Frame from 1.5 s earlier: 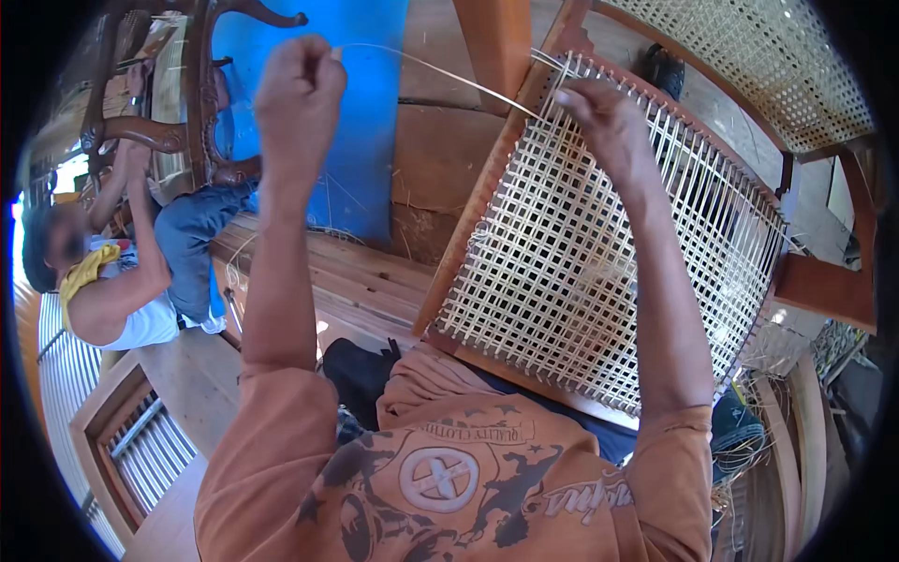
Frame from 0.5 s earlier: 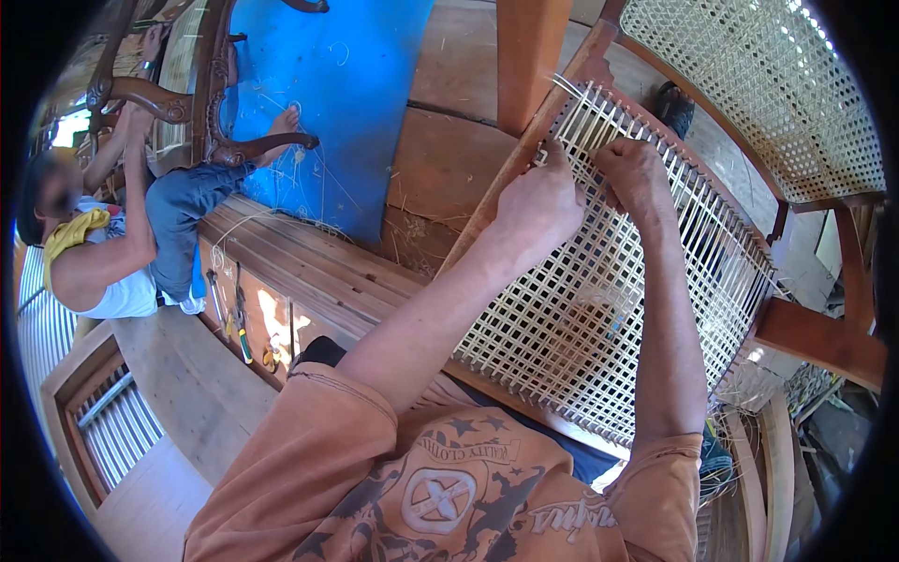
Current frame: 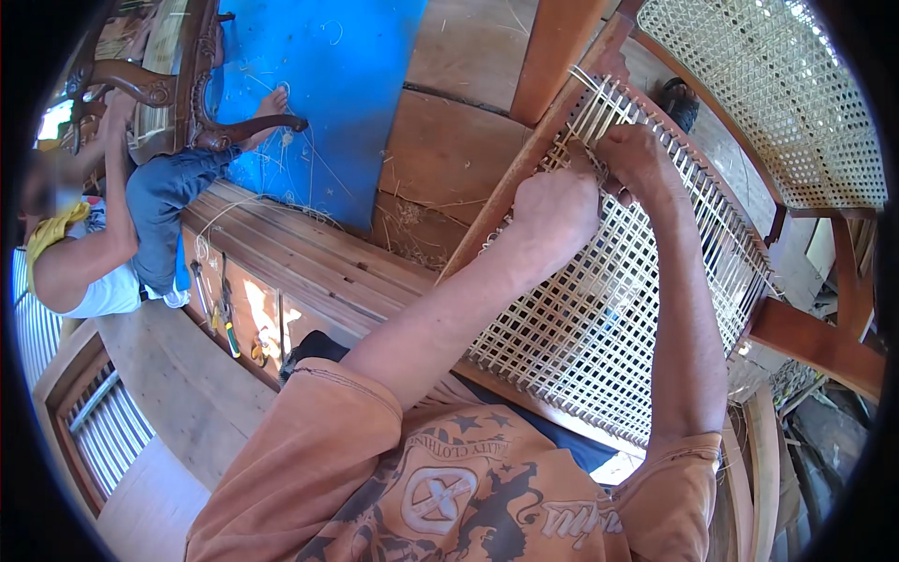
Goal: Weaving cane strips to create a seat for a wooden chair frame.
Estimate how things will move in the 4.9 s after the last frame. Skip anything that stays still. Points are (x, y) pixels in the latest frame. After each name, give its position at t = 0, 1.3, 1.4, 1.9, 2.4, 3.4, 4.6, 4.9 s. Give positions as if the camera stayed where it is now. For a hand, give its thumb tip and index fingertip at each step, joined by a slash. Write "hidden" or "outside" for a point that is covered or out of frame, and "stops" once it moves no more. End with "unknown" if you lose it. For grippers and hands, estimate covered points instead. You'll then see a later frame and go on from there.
thin cane weaving strip: hidden (552, 136) (554, 138) (548, 127) (516, 121) (555, 131) (566, 143) (567, 143)
left hand: (582, 191)/(566, 157) (550, 137)/(556, 111) (554, 133)/(558, 111) (540, 130)/(550, 111) (468, 109)/(467, 102) (531, 120)/(490, 104) (544, 124)/(533, 108) (543, 125)/(527, 109)
right hand: (603, 147)/(598, 163) (580, 112)/(585, 105) (580, 109)/(583, 107) (575, 122)/(576, 126) (589, 102)/(580, 95) (602, 154)/(598, 148) (634, 195)/(634, 186) (629, 172)/(629, 163)

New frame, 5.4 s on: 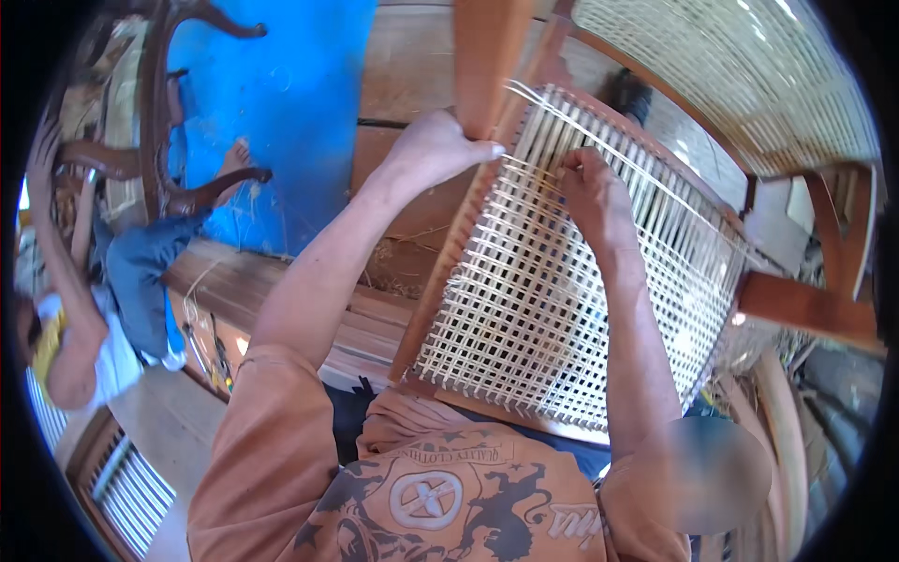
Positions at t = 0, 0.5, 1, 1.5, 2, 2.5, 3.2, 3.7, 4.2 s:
thin cane weaving strip: (523, 163) (468, 139) (480, 145) (494, 152) (494, 153) (506, 155) hidden hidden hidden
dark-handled knife: hidden (597, 472) (619, 434) (658, 345) (533, 178) (539, 180) (676, 527) (611, 517) (644, 550)
short cane piece (glue applicator): hidden hidden hidden hidden hidden hidden hidden (711, 441) (638, 444)
left hand: (497, 150)/(481, 130) (482, 125)/(455, 129) (471, 135)/(440, 121) (484, 154)/(479, 147) (482, 153)/(478, 150) (508, 152)/(504, 146) (716, 428)/(719, 412) (698, 449)/(697, 442) outside
right hand: (572, 175)/(580, 176) (630, 487)/(630, 484) (583, 472)/(592, 467) (633, 356)/(647, 327) (522, 201)/(540, 197) (516, 200)/(530, 201) (614, 469)/(611, 467) (557, 482)/(562, 479) (639, 453)/(643, 450)

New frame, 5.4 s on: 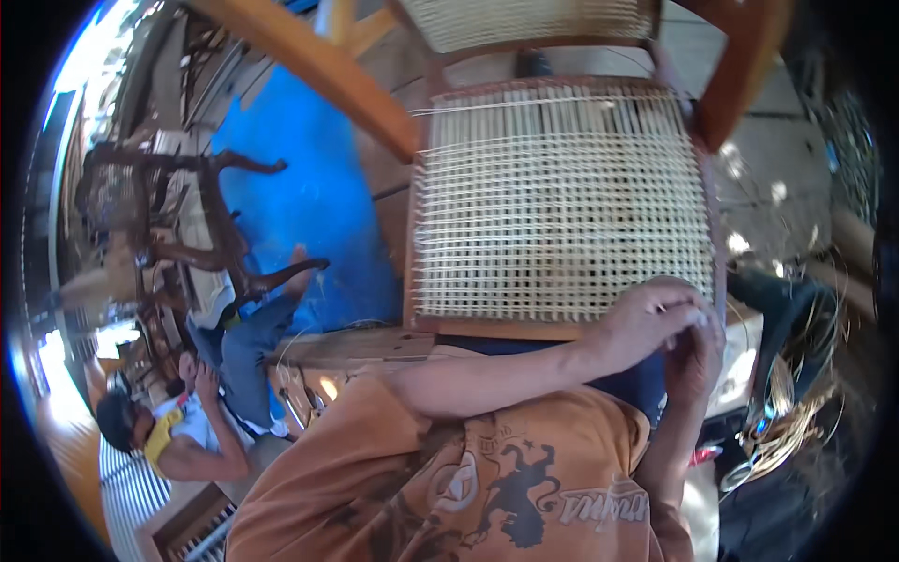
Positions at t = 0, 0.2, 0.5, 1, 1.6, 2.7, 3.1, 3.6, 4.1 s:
short cane piece (glue applicator): (539, 218) (482, 185) (386, 186) (406, 170) (419, 164) (420, 161) (423, 162) (423, 162) (404, 183)
left hand: (691, 313)/(701, 312) (493, 212)/(498, 206) (395, 198)/(399, 196) (408, 185)/(411, 185) (414, 178)/(419, 179) (415, 174)/(421, 177) (415, 173)/(422, 177) (416, 173)/(423, 176) (405, 196)/(413, 197)
right hand: (696, 312)/(684, 293) (542, 196)/(539, 192) (442, 134)/(438, 130) (439, 157)/(427, 152) (439, 148)/(438, 142) (440, 151)/(436, 131) (439, 151)/(437, 127) (438, 150)/(438, 128) (441, 151)/(435, 144)

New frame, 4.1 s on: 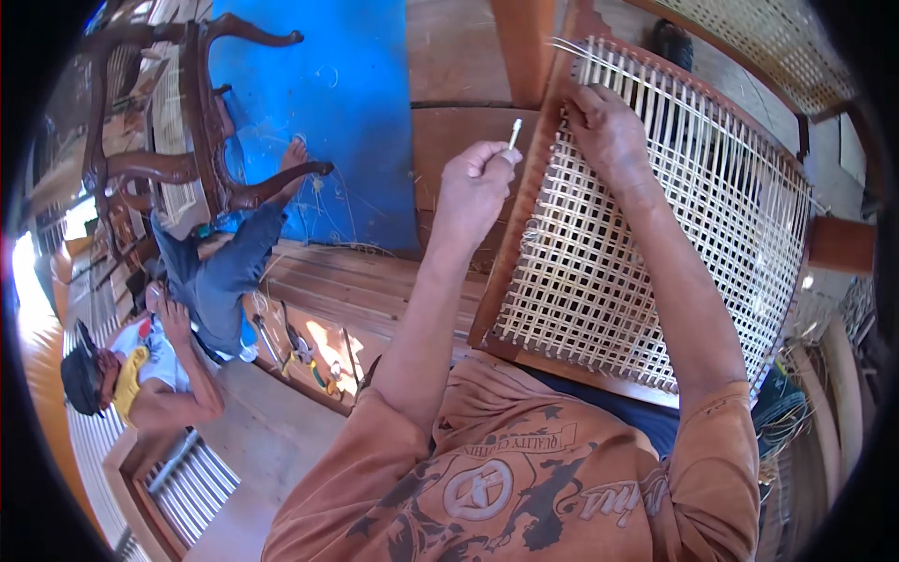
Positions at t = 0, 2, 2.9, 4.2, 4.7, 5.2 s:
short cane piece (glue applicator): (514, 135) (494, 122) (723, 395) (717, 428) hidden hidden
left hand: (511, 155)/(520, 160) (495, 155)/(508, 143) (695, 412)/(700, 408) (676, 290)/(686, 272) (524, 104)/(523, 103) (541, 99)/(539, 95)
right hand: (574, 108)/(567, 94) (611, 127)/(606, 101) (702, 441)/(700, 435) (713, 442)/(710, 440) (752, 420)/(756, 410) (592, 99)/(594, 115)

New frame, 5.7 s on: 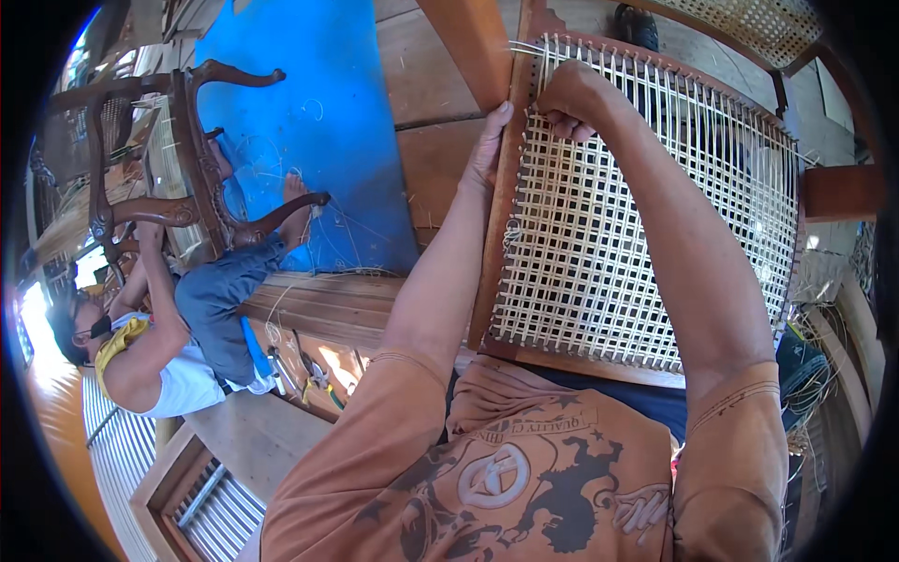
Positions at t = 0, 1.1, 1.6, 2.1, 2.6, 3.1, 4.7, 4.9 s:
left hand: (512, 97)/(556, 107) (533, 114)/(531, 115) (530, 111)/(534, 107) (528, 116)/(532, 112) (513, 115)/(511, 99) (525, 111)/(523, 136) (641, 170)/(626, 123) (638, 180)/(627, 137)
right hand: (545, 107)/(550, 118) (653, 87)/(649, 77) (604, 114)/(599, 109) (600, 137)/(582, 119) (586, 121)/(578, 110) (560, 123)/(557, 112) (724, 459)/(727, 452) (732, 473)/(735, 467)

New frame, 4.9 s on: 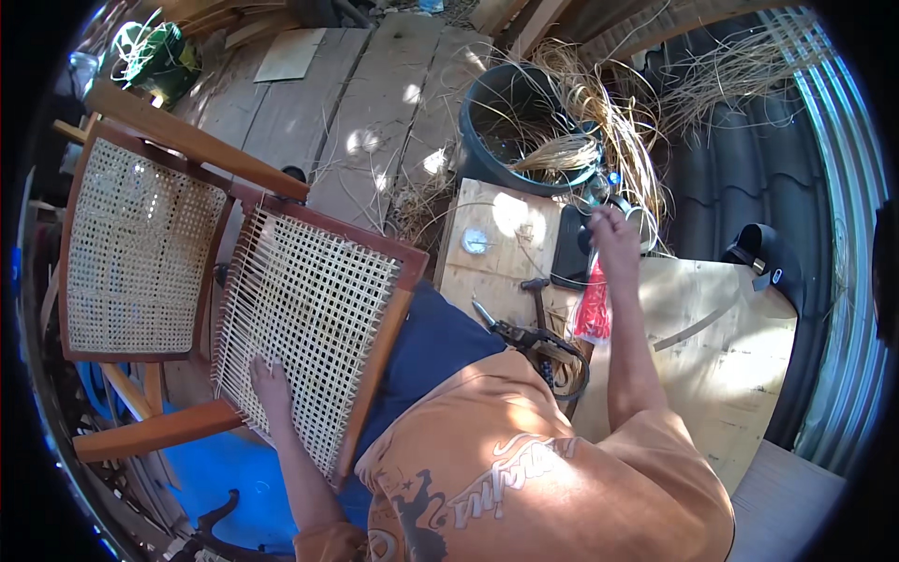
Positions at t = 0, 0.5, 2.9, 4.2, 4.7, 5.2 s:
long loose cane strip: hidden hidden (190, 478) (306, 414) (308, 404) (310, 399)
right hand: (595, 216)/(590, 210) (581, 204)/(583, 203) (472, 119)/(459, 124) (295, 397)/(294, 396) (298, 344)/(294, 345) (305, 297)/(304, 296)

